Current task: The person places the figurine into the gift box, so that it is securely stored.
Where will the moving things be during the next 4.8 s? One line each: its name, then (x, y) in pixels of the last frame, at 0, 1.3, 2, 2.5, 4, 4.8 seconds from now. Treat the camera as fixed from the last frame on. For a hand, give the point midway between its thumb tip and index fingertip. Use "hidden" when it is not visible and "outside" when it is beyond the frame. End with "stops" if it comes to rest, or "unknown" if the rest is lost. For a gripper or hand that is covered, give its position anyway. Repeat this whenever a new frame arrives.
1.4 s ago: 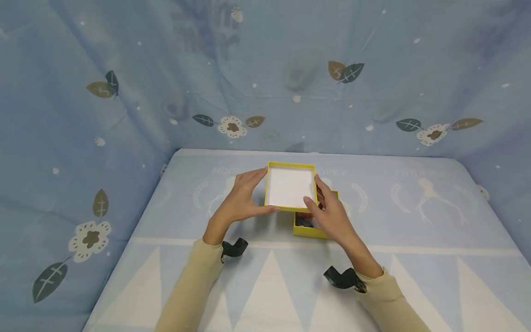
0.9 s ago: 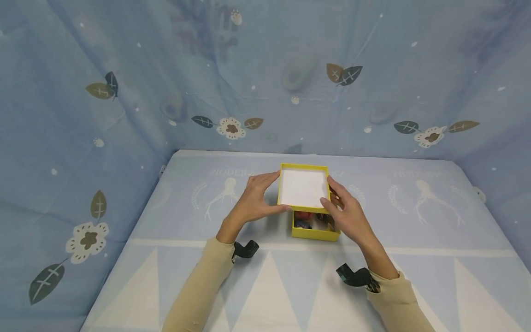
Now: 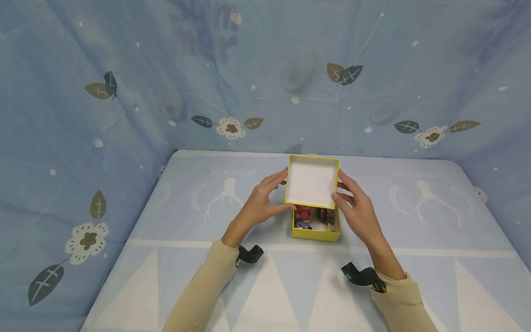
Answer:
yellow gift box lid: (312, 182) (317, 176) (317, 178) (317, 180) (315, 197) (316, 202)
left hand: (289, 189) (289, 183) (292, 191) (294, 199) (297, 211) (298, 212)
right hand: (333, 182) (342, 184) (335, 189) (331, 189) (327, 209) (327, 214)

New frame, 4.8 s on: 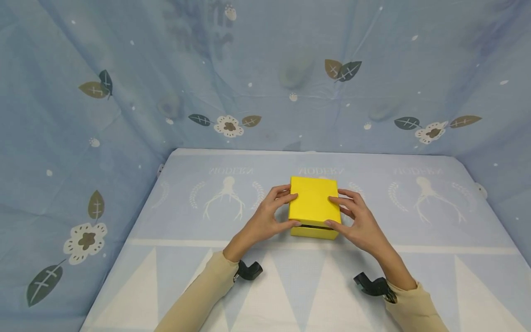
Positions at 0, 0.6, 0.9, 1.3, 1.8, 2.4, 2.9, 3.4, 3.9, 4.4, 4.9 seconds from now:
left hand: (297, 210) (297, 212) (299, 213) (301, 213) (301, 212) (299, 209) (299, 212) (300, 220) stops

